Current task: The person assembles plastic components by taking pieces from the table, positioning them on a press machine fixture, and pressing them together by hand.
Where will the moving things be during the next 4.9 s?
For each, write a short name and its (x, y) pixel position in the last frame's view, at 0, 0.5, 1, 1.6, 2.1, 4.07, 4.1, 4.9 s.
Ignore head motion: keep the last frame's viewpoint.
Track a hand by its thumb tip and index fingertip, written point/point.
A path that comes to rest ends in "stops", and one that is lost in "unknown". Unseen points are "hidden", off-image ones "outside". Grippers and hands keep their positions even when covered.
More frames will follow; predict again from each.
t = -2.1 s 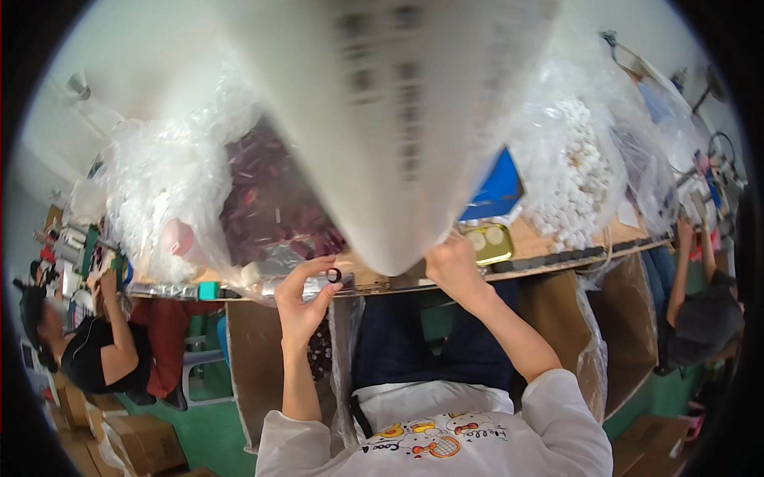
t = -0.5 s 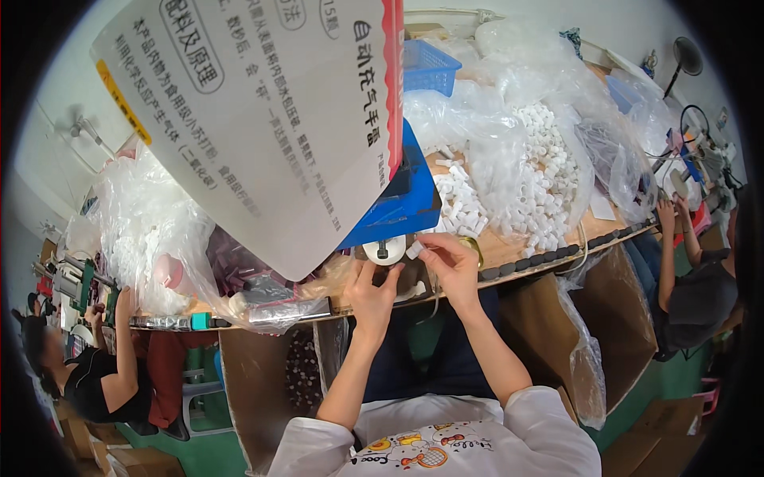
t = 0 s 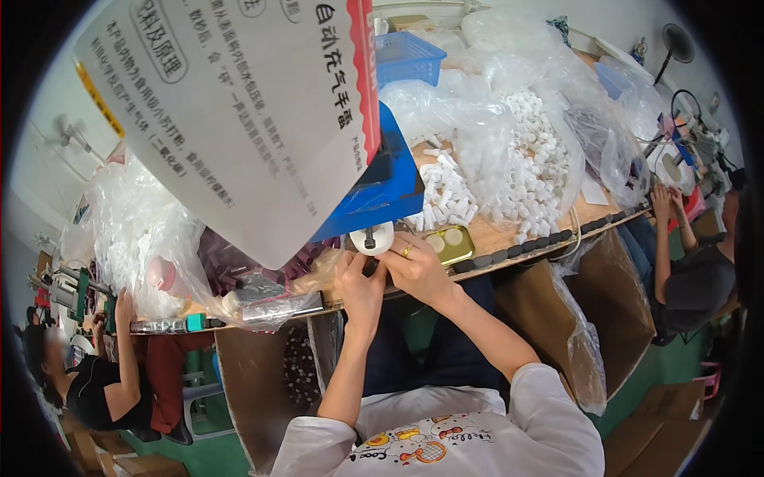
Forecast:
purple tube with white cap: hidden hidden hidden hidden (369, 259) (385, 256) (383, 264) hidden
white plastic inner tube: hidden hidden hidden hidden hidden (458, 212) (445, 220) (381, 257)
left hand: (383, 263)/(373, 252) (385, 261)/(375, 249) (259, 303)/(250, 304) (314, 256)/(303, 236) (384, 261)/(376, 249) (384, 272)/(372, 258) (378, 281)/(367, 266) (327, 283)/(321, 265)
right hand: (391, 258)/(378, 248) (464, 209)/(456, 199) (394, 255)/(389, 239) (378, 257)/(382, 244) (520, 221)/(525, 220) (448, 222)/(445, 214) (437, 227)/(435, 219) (440, 238)/(438, 229)

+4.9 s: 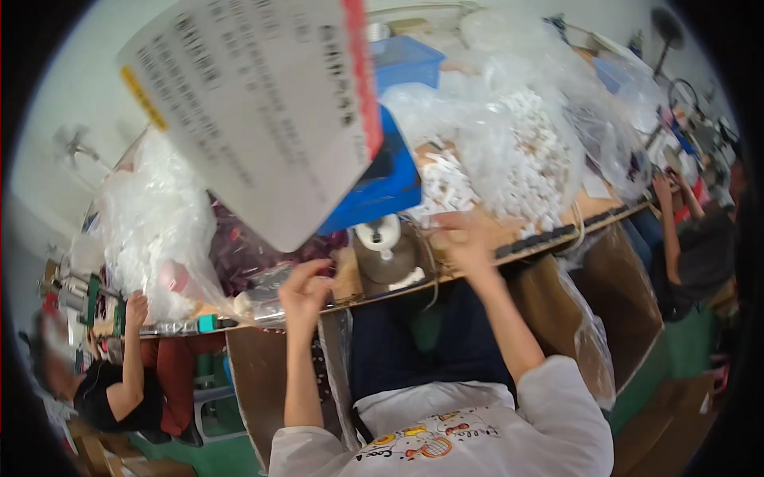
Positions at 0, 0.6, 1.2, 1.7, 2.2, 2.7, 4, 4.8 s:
dark purple plastic tube: (325, 273) (367, 259) (376, 265) (358, 286) (339, 306) (321, 327) hidden hidden
left hand: (333, 281)/(328, 263) (380, 254)/(374, 243) (387, 258)/(380, 250) (391, 258)/(379, 254) (362, 268)/(345, 243) (335, 329)/(319, 314) (392, 262)/(382, 249) (389, 260)/(385, 247)
right hand: (443, 235)/(441, 226) (454, 238)/(451, 234) (389, 255)/(385, 247) (473, 209)/(466, 203) (489, 202)/(485, 196) (402, 240)/(400, 234) (514, 210)/(517, 208) (397, 251)/(385, 243)

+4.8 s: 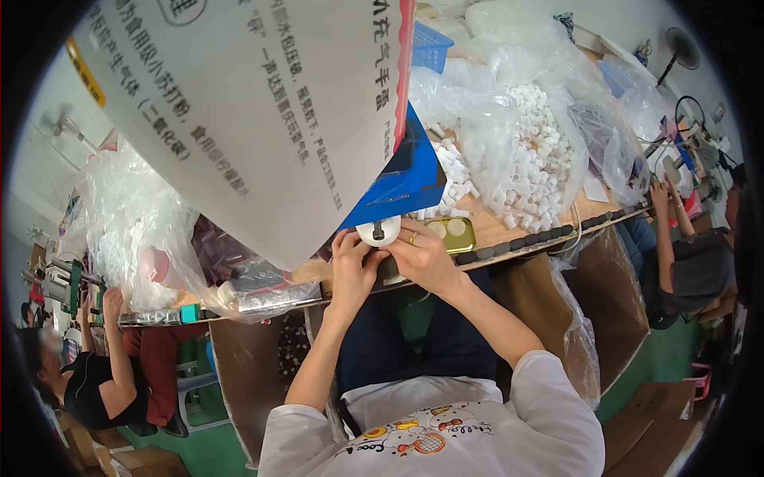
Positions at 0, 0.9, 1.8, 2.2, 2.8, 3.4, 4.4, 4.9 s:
dark purple plastic tube: (369, 256) (354, 281) hidden hidden hidden hidden hidden hidden
short white plastic cap: hidden hidden hidden hidden (433, 222) hidden (365, 253) hidden
white plastic inner tube: hidden hidden hidden hidden hidden hidden (419, 224) (400, 236)
left hand: (385, 253)/(381, 238) (356, 295)/(347, 277) (335, 233)/(328, 221) (388, 251)/(378, 236) (381, 256)/(376, 239) (384, 247)/(375, 234) (363, 277)/(352, 259) (331, 253)/(319, 245)
right hand: (394, 245)/(383, 236) (469, 210)/(464, 201) (381, 251)/(386, 243) (511, 220)/(513, 217) (436, 232)/(435, 219) (428, 222)/(422, 212) (418, 226)/(416, 217) (383, 253)/(380, 247)

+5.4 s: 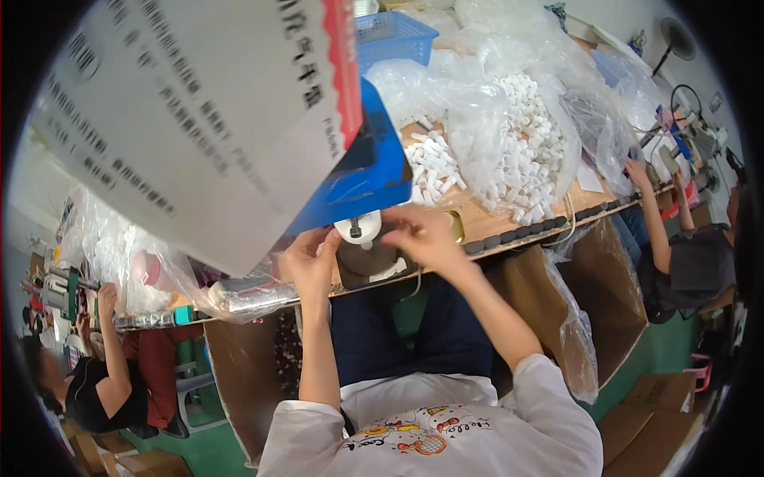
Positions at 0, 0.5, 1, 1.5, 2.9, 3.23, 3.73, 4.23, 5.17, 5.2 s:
dark purple plastic tube: (320, 248) (348, 250) (357, 258) (359, 254) hidden hidden hidden hidden hidden hidden
left hand: (339, 232)/(325, 215) (368, 243)/(360, 232) (374, 243)/(359, 245) (373, 245)/(363, 238) (277, 262)/(267, 240) (282, 248)/(276, 230) (367, 259)/(357, 241) (372, 247)/(364, 236) (366, 253)/(357, 234) (363, 253)/(354, 233)
right hand: (390, 234)/(390, 216) (499, 196)/(503, 188) (458, 212)/(459, 202) (390, 227)/(385, 215) (369, 244)/(367, 232) (374, 243)/(372, 235) (510, 189)/(512, 182) (525, 189)/(523, 177) (399, 224)/(392, 211) (413, 211)/(410, 196)

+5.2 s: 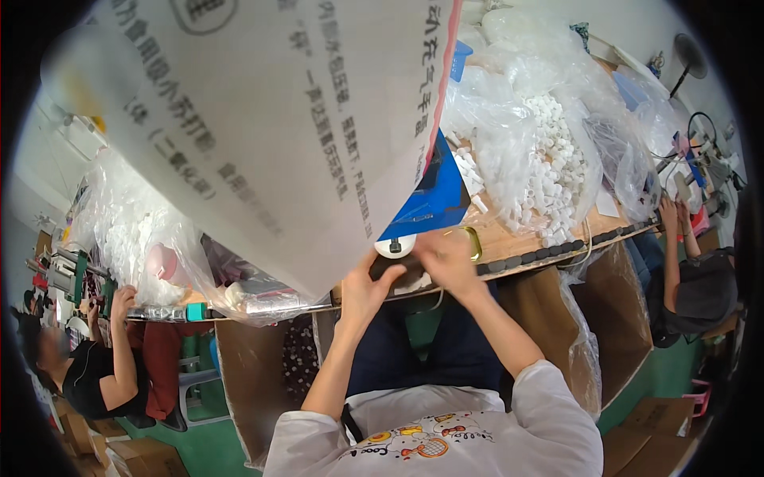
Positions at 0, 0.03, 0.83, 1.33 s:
dark purple plastic tube: (381, 268) (378, 268) (303, 308) hidden
left hand: (390, 265)/(383, 245) (388, 264)/(380, 244) (312, 316)/(301, 299) (303, 258)/(304, 243)
right hand: (427, 239)/(422, 226) (441, 226)/(439, 211) (410, 250)/(406, 240) (445, 238)/(445, 226)

